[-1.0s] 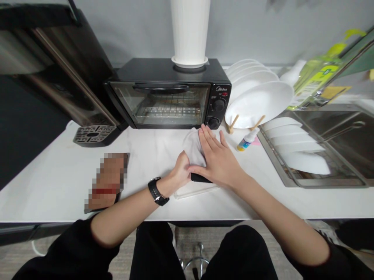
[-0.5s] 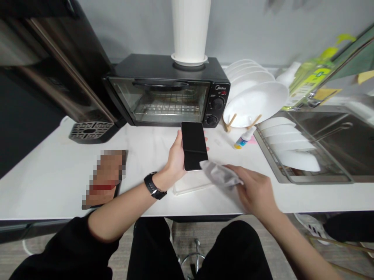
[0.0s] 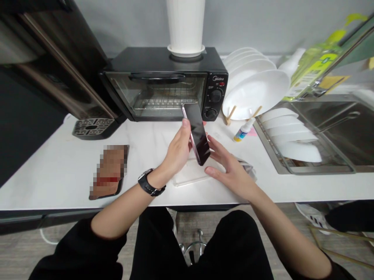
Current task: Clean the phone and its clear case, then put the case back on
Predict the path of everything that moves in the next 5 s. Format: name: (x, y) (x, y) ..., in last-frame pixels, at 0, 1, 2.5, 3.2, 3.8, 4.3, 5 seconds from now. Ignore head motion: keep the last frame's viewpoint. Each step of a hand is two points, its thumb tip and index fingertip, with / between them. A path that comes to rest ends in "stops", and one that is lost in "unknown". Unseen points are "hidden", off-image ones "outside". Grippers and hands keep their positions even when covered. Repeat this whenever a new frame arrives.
black smartphone: (196, 150) (200, 171) (197, 171) (197, 156) (193, 142) (197, 151) (197, 151)
white cleaning wipe: (248, 170) hidden hidden hidden (226, 164) (192, 137) (196, 133)
clear phone case: (192, 174) (192, 174) (192, 174) (196, 160) (192, 144) (196, 153) (196, 152)
right hand: (204, 169)/(209, 135) (206, 183)/(199, 160) (203, 182)/(200, 163) (199, 174)/(199, 150) (238, 175)/(225, 165) (191, 146)/(187, 130) (187, 167)/(195, 129)

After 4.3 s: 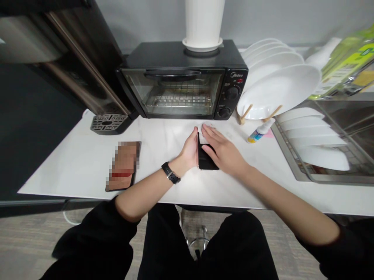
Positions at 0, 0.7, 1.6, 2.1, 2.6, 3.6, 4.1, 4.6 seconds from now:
white cleaning wipe: (204, 136) (208, 131) (207, 134) (210, 149) (200, 134) (204, 139) (217, 148) (205, 144)
right hand: (202, 145)/(198, 128) (197, 166)/(207, 128) (195, 166)/(206, 130) (197, 195)/(208, 154) (188, 175)/(198, 135) (182, 188)/(197, 144) (200, 186)/(215, 147) (185, 191)/(197, 147)

